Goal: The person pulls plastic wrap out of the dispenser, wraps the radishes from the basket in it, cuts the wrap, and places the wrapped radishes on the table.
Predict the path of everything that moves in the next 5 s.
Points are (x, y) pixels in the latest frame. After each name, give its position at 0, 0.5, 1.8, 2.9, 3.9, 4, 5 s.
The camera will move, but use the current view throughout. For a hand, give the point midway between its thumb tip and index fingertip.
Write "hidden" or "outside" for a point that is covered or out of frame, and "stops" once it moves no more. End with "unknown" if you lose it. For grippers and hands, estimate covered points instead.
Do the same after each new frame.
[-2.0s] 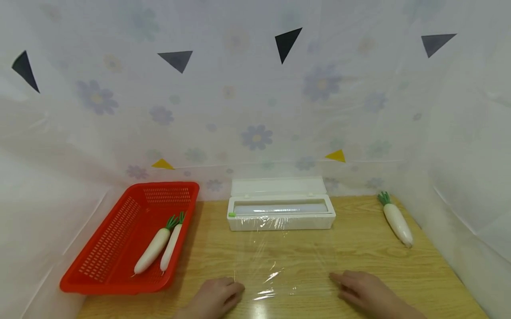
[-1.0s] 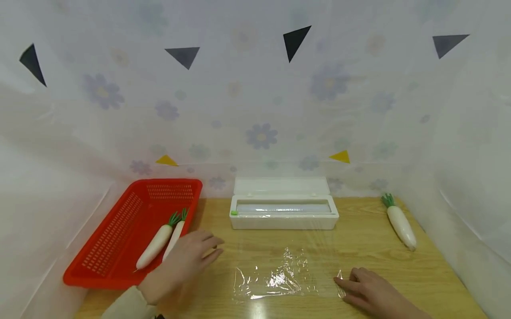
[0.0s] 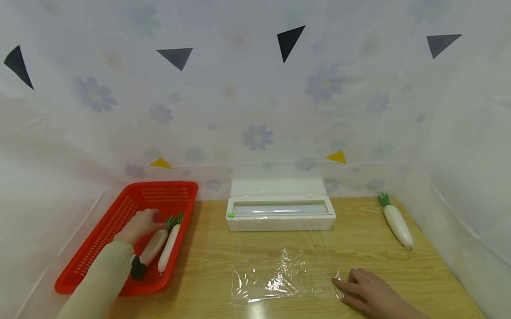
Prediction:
white radish with green top: (154, 245) (154, 246) (145, 232) (175, 210) (277, 259) (284, 261) (293, 264)
left hand: (167, 223) (164, 234) (149, 235) (184, 211) (277, 261) (285, 264) (291, 267)

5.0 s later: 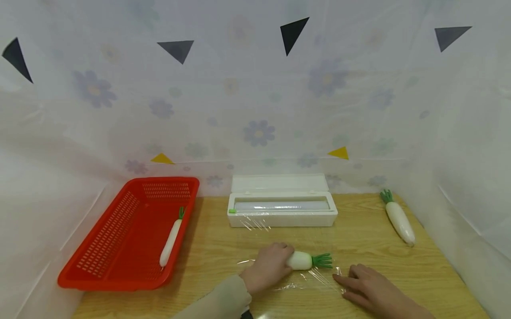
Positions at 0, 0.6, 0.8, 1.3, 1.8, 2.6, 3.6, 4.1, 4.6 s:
sheet of clear plastic wrap: (291, 257) (290, 257) (287, 257) (287, 255) (288, 253) (288, 246) (286, 245) stops
left hand: (292, 264) (290, 260) (279, 262) (254, 296) (255, 297) (252, 255) (263, 257) (283, 262) (281, 255)
right hand: (339, 288) (340, 288) (340, 295) (344, 297) (343, 286) (340, 260) (326, 258) (306, 267) (303, 256)

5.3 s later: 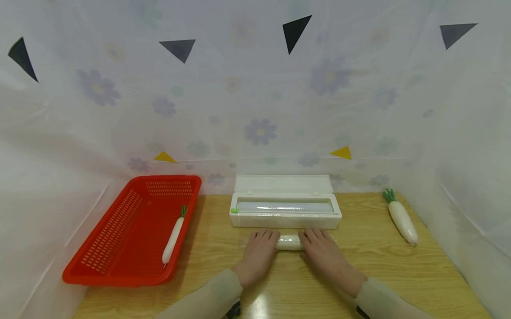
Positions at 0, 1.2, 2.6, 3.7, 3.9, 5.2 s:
white radish with green top: (291, 243) (290, 237) (288, 237) (272, 234) stops
sheet of clear plastic wrap: (289, 237) (286, 232) (283, 234) (266, 231) stops
left hand: (280, 242) (281, 238) (274, 233) (241, 211) stops
right hand: (303, 244) (306, 235) (305, 233) (260, 212) (250, 211) (243, 213)

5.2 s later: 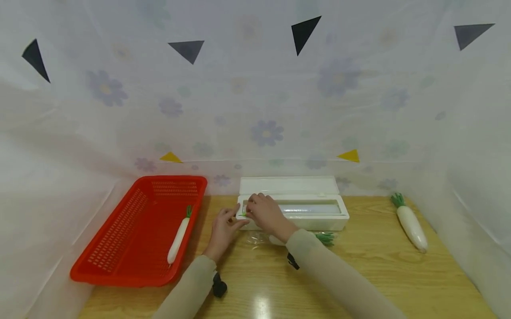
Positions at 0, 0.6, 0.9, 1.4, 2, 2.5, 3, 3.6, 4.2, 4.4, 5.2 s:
white radish with green top: (281, 241) (281, 241) (281, 241) (281, 241) (281, 241) (281, 241) (281, 241) (281, 241) (281, 241) (298, 238) (297, 239)
sheet of clear plastic wrap: (275, 239) (275, 239) (275, 239) (275, 239) (275, 239) (275, 239) (275, 239) (275, 239) (275, 239) (295, 236) (296, 236)
green sliding cutter tab: (244, 214) (245, 213) (245, 213) (247, 213) (286, 213) (321, 213) (339, 213) (343, 213) stops
left hand: (245, 212) (246, 212) (246, 212) (246, 212) (246, 212) (246, 212) (246, 212) (246, 212) (245, 210) (277, 231) (284, 239)
right hand: (248, 215) (250, 215) (251, 214) (252, 214) (288, 214) (322, 214) (343, 216) (347, 216) (331, 223) (315, 238) (308, 240)

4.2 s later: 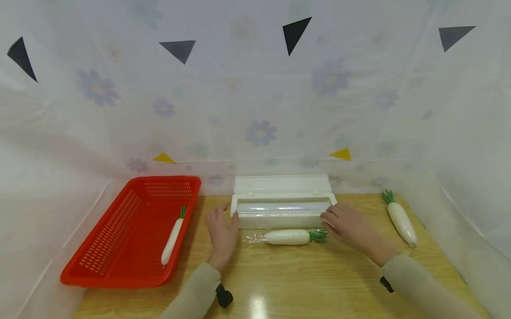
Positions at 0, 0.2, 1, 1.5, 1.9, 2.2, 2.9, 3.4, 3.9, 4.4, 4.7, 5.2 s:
white radish with green top: (291, 237) (291, 237) (289, 236) (287, 237) (285, 244) (286, 253) (287, 261) (286, 260) (285, 255) (284, 248) (284, 250) (286, 257)
sheet of clear plastic wrap: (287, 234) (287, 235) (288, 233) (285, 234) (284, 239) (284, 247) (285, 255) (284, 254) (283, 251) (282, 247) (282, 249) (285, 257)
left hand: (239, 210) (271, 230) (278, 237) (273, 234) (269, 241) (271, 252) (275, 263) (273, 260) (271, 254) (270, 248) (269, 247) (269, 263)
right hand: (323, 221) (308, 236) (302, 237) (298, 240) (297, 246) (299, 253) (300, 266) (301, 262) (300, 253) (299, 247) (300, 249) (300, 255)

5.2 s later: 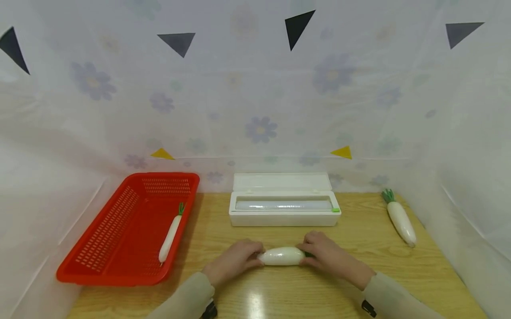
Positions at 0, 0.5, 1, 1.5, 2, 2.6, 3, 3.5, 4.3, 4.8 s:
left hand: (267, 261) (266, 252) (265, 249) (265, 255) (266, 258) (265, 250) (259, 251) (251, 249) (272, 245) (276, 243)

